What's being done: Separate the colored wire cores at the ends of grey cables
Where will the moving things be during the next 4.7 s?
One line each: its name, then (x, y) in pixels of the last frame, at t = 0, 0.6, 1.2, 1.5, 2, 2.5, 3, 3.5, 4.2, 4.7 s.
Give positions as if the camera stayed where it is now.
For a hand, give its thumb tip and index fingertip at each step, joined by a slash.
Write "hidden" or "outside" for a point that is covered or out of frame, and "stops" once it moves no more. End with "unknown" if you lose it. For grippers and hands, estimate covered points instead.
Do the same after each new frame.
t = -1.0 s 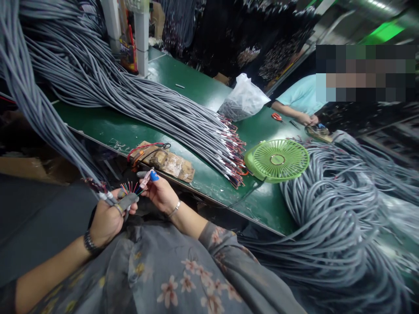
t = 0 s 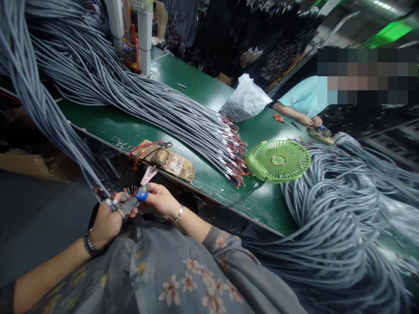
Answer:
grey cables with colored wire ends: (114, 204) (116, 203) (113, 193) (117, 193) (119, 206) (110, 200) (115, 195) stops
left hand: (142, 203)/(133, 206) (144, 206)/(136, 208) (146, 193)/(134, 198) (146, 194)/(135, 199) (147, 206)/(138, 210) (142, 196)/(132, 202) (147, 193)/(135, 200) stops
right hand: (130, 196)/(140, 196) (129, 197)/(138, 195) (150, 162)/(142, 176) (151, 160)/(142, 173) (136, 202)/(141, 199) (141, 187)/(144, 192) (150, 166)/(146, 180) (151, 158)/(142, 175) (144, 166)/(143, 178) (150, 161)/(143, 176)

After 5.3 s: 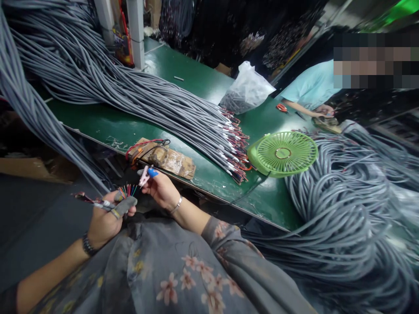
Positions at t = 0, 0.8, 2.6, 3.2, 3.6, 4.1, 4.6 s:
grey cables with colored wire ends: (108, 204) (110, 198) (63, 226) (127, 215) (109, 204) (101, 229) (123, 217)
right hand: (145, 162)/(140, 176) (150, 161)/(141, 175) (149, 209)/(158, 212) (140, 209)/(134, 202) (146, 212)/(138, 213) (144, 205)/(138, 213) (135, 203)/(145, 201)

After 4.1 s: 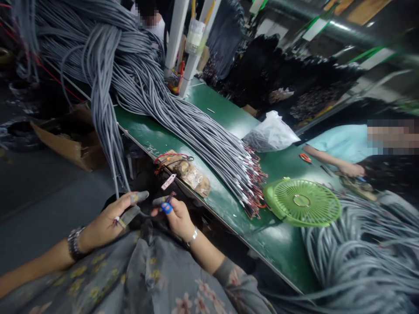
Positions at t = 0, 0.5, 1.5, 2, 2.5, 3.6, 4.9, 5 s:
grey cables with colored wire ends: (122, 212) (139, 209) (129, 197) (135, 201) (131, 199) (130, 198) (144, 189) (143, 190)
left hand: (142, 212)/(140, 201) (159, 216)/(154, 213) (153, 201)/(145, 202) (154, 207)/(148, 211) (154, 204)/(146, 209) (150, 202)/(145, 200) (164, 199)/(153, 203) (164, 200)/(151, 206)
right hand: (163, 203)/(151, 211) (154, 200)/(159, 203) (147, 200)/(154, 201) (144, 195)/(153, 197) (160, 186)/(160, 195) (146, 195)/(155, 199) (173, 166)/(160, 178) (174, 167)/(160, 180)

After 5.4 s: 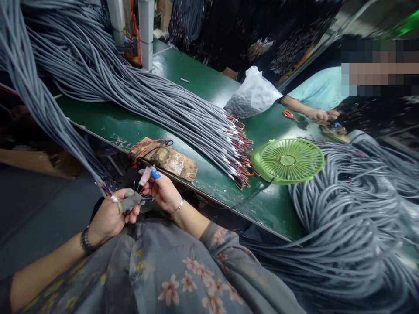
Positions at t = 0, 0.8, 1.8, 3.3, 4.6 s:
right hand: (145, 165)/(143, 177) (148, 159)/(142, 171) stops

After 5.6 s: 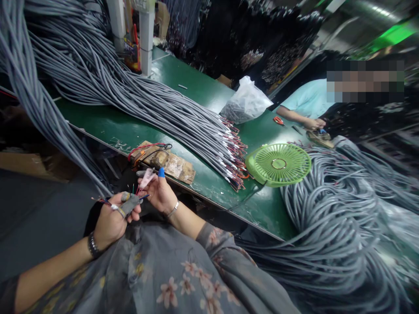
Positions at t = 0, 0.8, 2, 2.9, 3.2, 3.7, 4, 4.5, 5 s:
grey cables with colored wire ends: (115, 206) (123, 215) (119, 211) (118, 202) (111, 206) (114, 204) (117, 202) (117, 208) (127, 212)
left hand: (142, 201)/(133, 202) (144, 215)/(138, 216) (145, 207)/(137, 215) (146, 201)/(137, 205) (137, 202)/(131, 202) (140, 198)/(134, 199) (142, 197)/(134, 200) (142, 204)/(133, 208) (146, 216)/(139, 217)
right hand: (153, 161)/(142, 178) (131, 207)/(137, 203) (142, 183)/(151, 190) (156, 160)/(144, 179) (148, 166)/(141, 185) (150, 163)/(137, 176) (149, 160)/(141, 174) (140, 177)/(140, 194) (137, 199)/(143, 203)

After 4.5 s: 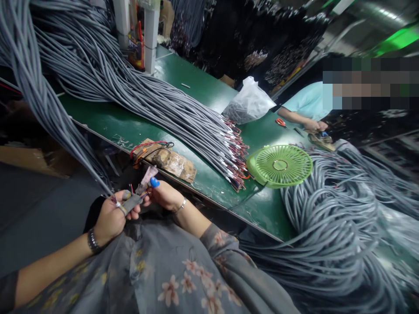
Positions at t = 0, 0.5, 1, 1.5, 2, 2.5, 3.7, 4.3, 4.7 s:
grey cables with colored wire ends: (118, 204) (128, 209) (122, 206) (110, 200) (115, 204) (114, 202) (119, 193) (121, 193) (115, 195)
left hand: (142, 201)/(134, 204) (147, 213)/(139, 214) (147, 208)/(137, 212) (135, 200)/(127, 198) (140, 201)/(126, 203) (140, 203)/(129, 203) (145, 194)/(140, 196) (146, 197)/(139, 199) (141, 196)/(134, 195)
right hand: (142, 175)/(141, 191) (138, 196)/(144, 200) (131, 201)/(142, 199) (127, 191)/(140, 194) (124, 194)/(136, 194) (126, 190)/(141, 192) (145, 165)/(144, 178) (151, 160)/(143, 176) (149, 164)/(143, 177)

